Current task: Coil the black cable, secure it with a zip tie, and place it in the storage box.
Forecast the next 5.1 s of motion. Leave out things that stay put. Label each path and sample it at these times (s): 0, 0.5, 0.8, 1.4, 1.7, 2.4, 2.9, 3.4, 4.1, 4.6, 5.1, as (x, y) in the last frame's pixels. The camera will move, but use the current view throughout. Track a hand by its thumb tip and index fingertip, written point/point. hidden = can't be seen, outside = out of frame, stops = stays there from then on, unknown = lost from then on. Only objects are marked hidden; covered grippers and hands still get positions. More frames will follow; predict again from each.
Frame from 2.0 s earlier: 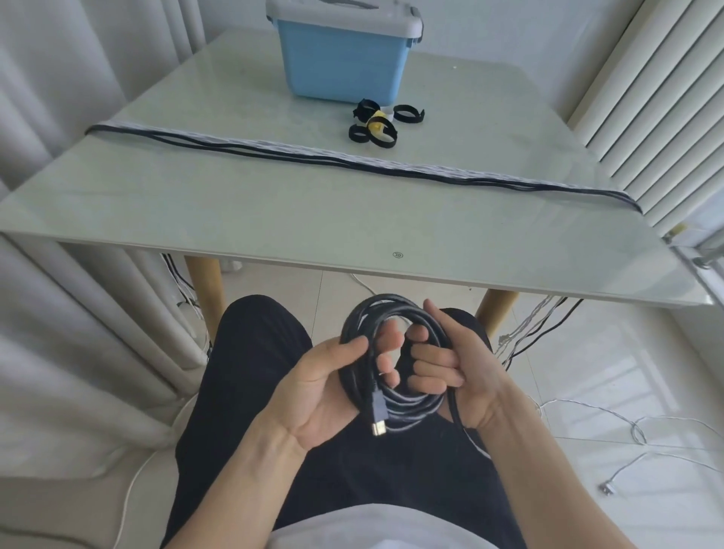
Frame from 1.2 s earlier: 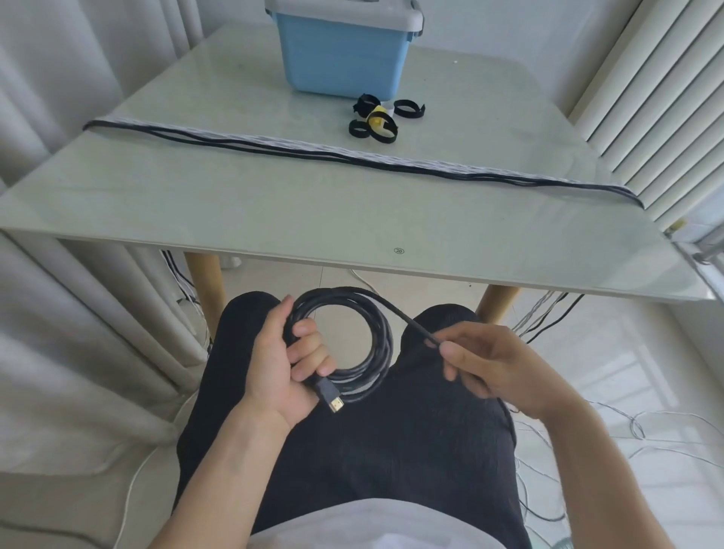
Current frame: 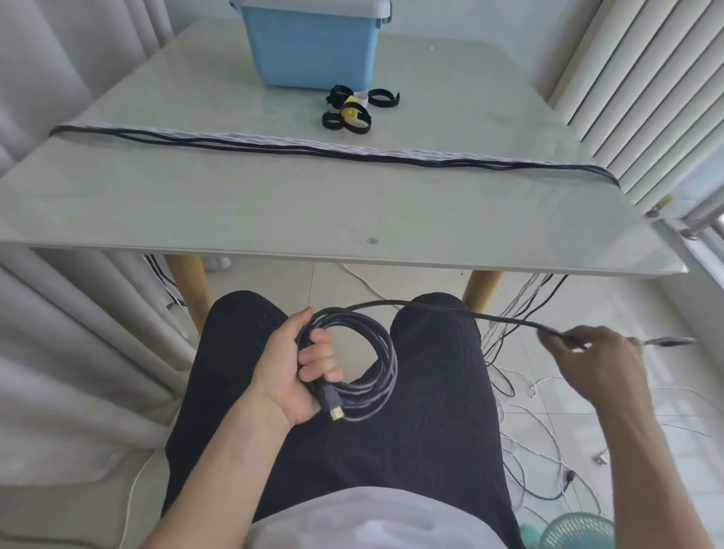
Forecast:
black HDMI cable: (348, 362) (288, 337) (291, 325) (336, 395) (324, 384) (330, 365) (356, 359) (299, 336) (272, 314) (348, 367) (358, 360)
left hand: (317, 308)/(316, 340) (239, 318)/(254, 319) (274, 287)/(292, 302) (370, 361)/(354, 402) (347, 362)/(335, 397) (303, 308)/(311, 347) (321, 301)/(356, 324) (247, 303)/(257, 331) (295, 295)/(297, 316) (364, 330)/(384, 391) (330, 281)/(350, 339)
right hand: (541, 331)/(549, 348) (437, 377)/(435, 391) (367, 411)/(378, 433) (349, 393)/(372, 383) (340, 372)/(354, 366) (376, 302)/(352, 345) (382, 294)/(359, 324) (403, 346)/(405, 349) (356, 394)/(356, 395) (350, 335)/(380, 305) (379, 285)/(358, 294)

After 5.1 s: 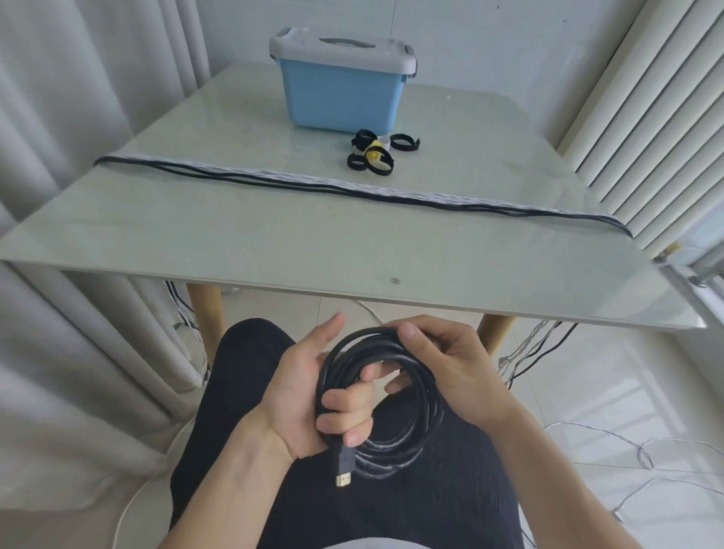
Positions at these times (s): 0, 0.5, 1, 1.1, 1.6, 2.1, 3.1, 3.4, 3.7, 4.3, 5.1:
black HDMI cable: (380, 401) (411, 351) (435, 235) (437, 224) (370, 95) (344, 79) (337, 66) (325, 85) (335, 95) (363, 84) (376, 58)
black strap tie: (404, 141) (404, 141) (404, 141) (404, 141) (404, 141) (404, 141) (376, 88) (354, 111) (371, 85) (393, 16) (408, 70)
left hand: (355, 320)/(374, 379) (404, 276)/(411, 329) (403, 160)/(450, 198) (396, 161)/(443, 195) (325, 48)/(334, 76) (310, 44)/(330, 88) (372, 81)/(347, 91) (345, 98)/(334, 101) (339, 35)/(325, 86) (407, 43)/(380, 67) outside/(388, 29)
right hand: (402, 326)/(380, 332) (451, 279)/(422, 277) (453, 156)/(438, 166) (441, 146)/(431, 158) (421, 56)/(406, 83) (399, 143)/(407, 122) (356, 64)/(366, 73) (365, 93)/(349, 102) (375, 86)/(358, 94) outside (409, 18)/(393, 15)

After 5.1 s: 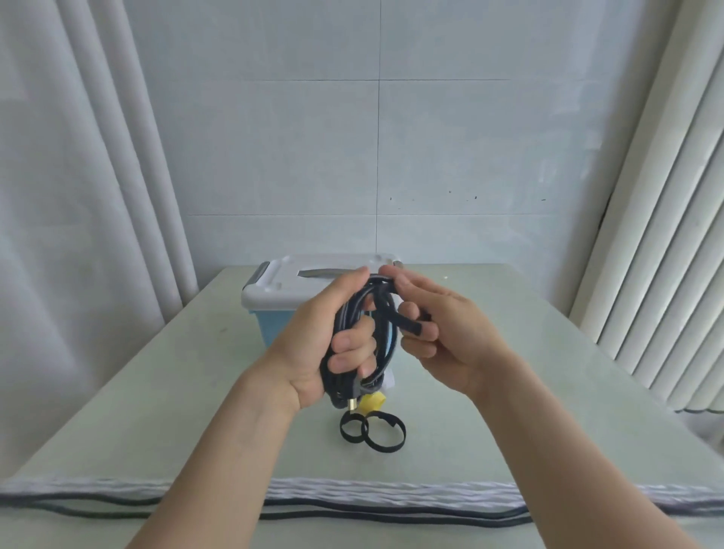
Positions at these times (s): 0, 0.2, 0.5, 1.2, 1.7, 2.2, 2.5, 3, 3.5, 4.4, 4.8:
black HDMI cable: (360, 337) (337, 343) (350, 331) (359, 330) (349, 322) (338, 333) (332, 343) (349, 327) (364, 311) (362, 390) (351, 343)
black strap tie: (403, 320) (395, 285) (398, 293) (396, 306) (407, 299) (393, 297) (393, 304) (420, 309) (411, 307) (379, 369) (337, 311)
left hand: (371, 271)/(371, 314) (353, 276)/(347, 310) (355, 262)/(354, 308) (373, 256)/(373, 306) (368, 261)/(368, 314) (346, 255)/(378, 291) (353, 276)/(376, 304) (390, 285)/(384, 313) (357, 280)/(372, 304) (388, 386)/(347, 397) (362, 335)/(342, 347)
right hand: (395, 283)/(376, 278) (417, 262)/(400, 273) (400, 277)/(405, 291) (386, 289)/(399, 300) (361, 336)/(376, 318) (346, 313)/(348, 307) (354, 298)/(339, 311) (375, 291)/(355, 297) (370, 290)/(367, 312) (424, 294)/(419, 274) (424, 299)/(432, 306)

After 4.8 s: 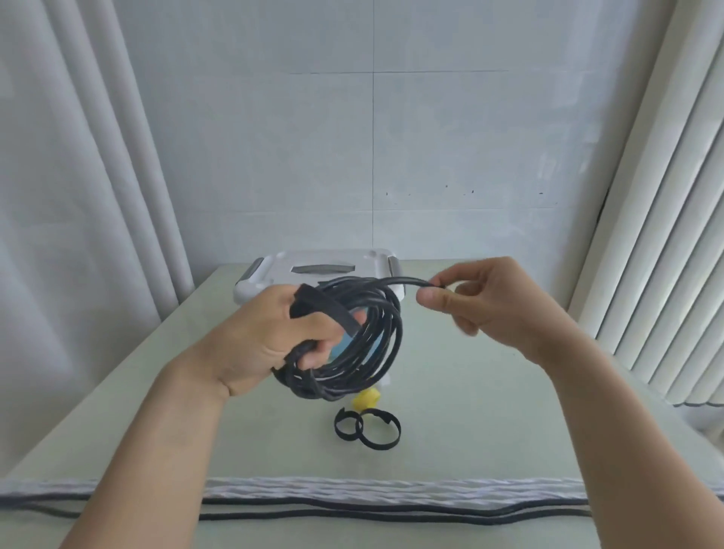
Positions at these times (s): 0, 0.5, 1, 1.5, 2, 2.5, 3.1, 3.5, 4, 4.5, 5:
black HDMI cable: (342, 337) (338, 330) (330, 346) (373, 404) (400, 362) (414, 380) (399, 349) (422, 344) (418, 358) (400, 343) (385, 339)
black strap tie: (328, 306) (326, 284) (330, 279) (397, 324) (412, 297) (413, 295) (386, 310) (408, 305) (389, 331) (389, 322) (364, 296)
left hand: (352, 329)/(331, 341) (349, 295)/(361, 312) (345, 291)/(353, 319) (404, 353)/(399, 399) (423, 335)/(407, 357) (423, 351)/(427, 327) (380, 326)/(387, 302) (396, 303)/(401, 288) (400, 349)/(408, 326) (397, 334)/(383, 310) (382, 294)/(371, 291)
right hand: (415, 292)/(425, 300) (376, 310)/(390, 323) (377, 315)/(383, 270) (386, 314)/(395, 300) (395, 280)/(410, 288) (401, 279)/(417, 291) (392, 316)/(383, 332) (418, 323)/(401, 319) (395, 336)/(396, 341) (432, 217)/(452, 260) (373, 327)/(371, 325)

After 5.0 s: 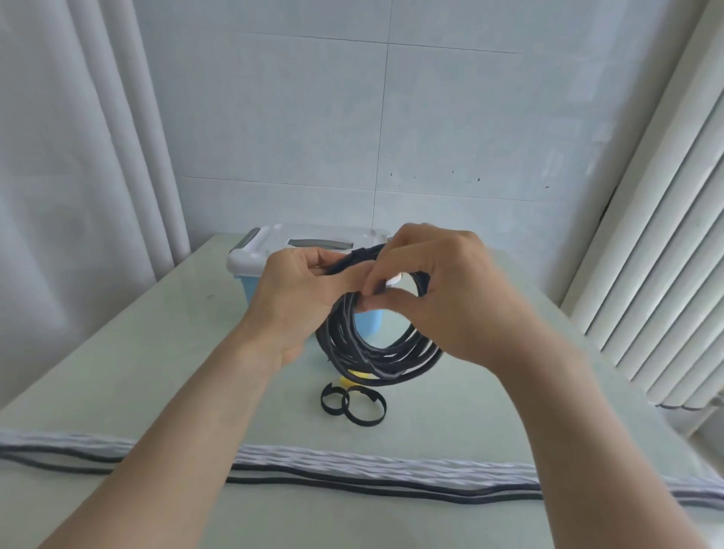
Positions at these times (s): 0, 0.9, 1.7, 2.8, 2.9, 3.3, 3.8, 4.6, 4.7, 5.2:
black HDMI cable: (380, 317) (395, 350) (415, 315) (461, 279) (457, 289) (455, 287) (465, 270) (461, 260) (464, 262) (467, 298)
black strap tie: (362, 272) (376, 285) (388, 294) hidden hidden hidden hidden hidden hidden hidden
white box lid with gray handle: (315, 247) (315, 247) (315, 247) (317, 252) (317, 252) (346, 271) (345, 274) (353, 276) (355, 272) (359, 270)
blue plastic storage box: (317, 303) (317, 303) (317, 303) (315, 305) (314, 307) (334, 335) (334, 340) (344, 339) (345, 337) (349, 333)
left hand: (381, 270)/(369, 268) (371, 246)/(390, 284) (413, 329)/(406, 292) (280, 283)/(266, 257) (281, 284)/(268, 264) (271, 274)/(239, 277) (250, 263)/(253, 292) (239, 271)/(259, 294) (240, 271)/(262, 289) (270, 262)/(279, 268)
right hand: (369, 303)/(367, 301) (381, 261)/(389, 265) (405, 298)/(409, 287) (420, 268)/(416, 282) (429, 271)/(419, 289) (403, 273)/(429, 291) (418, 267)/(433, 285) (431, 267)/(445, 291) (434, 268)/(446, 292) (459, 287)/(468, 310)

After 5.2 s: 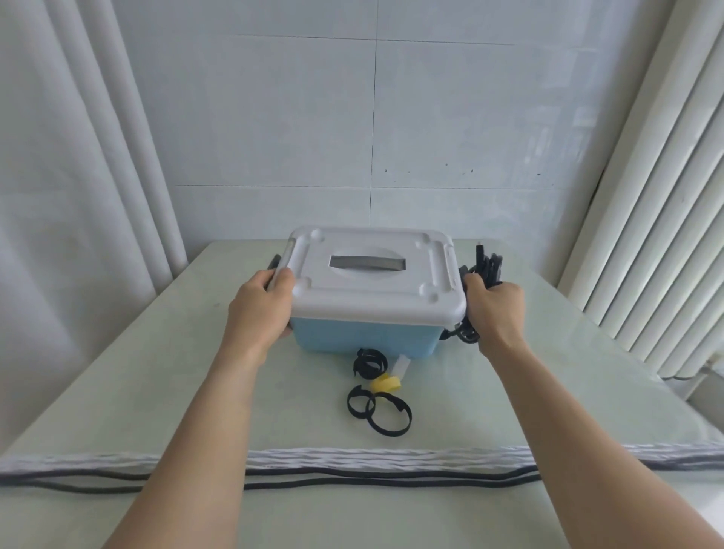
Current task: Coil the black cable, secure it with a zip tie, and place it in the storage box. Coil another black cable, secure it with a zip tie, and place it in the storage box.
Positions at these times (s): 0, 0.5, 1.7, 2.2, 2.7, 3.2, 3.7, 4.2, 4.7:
black HDMI cable: (480, 290) (501, 276) (329, 278) hidden hidden hidden hidden hidden hidden
white box lid with gray handle: (370, 269) (373, 262) (281, 176) (342, 198) (549, 262) (489, 304) stops
blue plastic storage box: (368, 333) (371, 316) (361, 300) (361, 300) (366, 300) (357, 291) (351, 301) stops
long black cable: (356, 483) (356, 483) (356, 483) (356, 483) (356, 483) (356, 483) (391, 470) (355, 488) (318, 495)
left hand: (284, 268)/(291, 273) (322, 288)/(319, 265) (243, 231)/(220, 218) (295, 243)/(279, 222) (330, 286)/(335, 286) (341, 266)/(333, 244) (388, 437)/(395, 444) (318, 539)/outside outside
right hand: (470, 280)/(483, 302) (483, 254)/(471, 281) (333, 270)/(354, 289) (456, 158)/(422, 193) (578, 274)/(605, 298) (496, 351)/(489, 335) (413, 494)/(399, 484) (414, 506)/(422, 505) outside

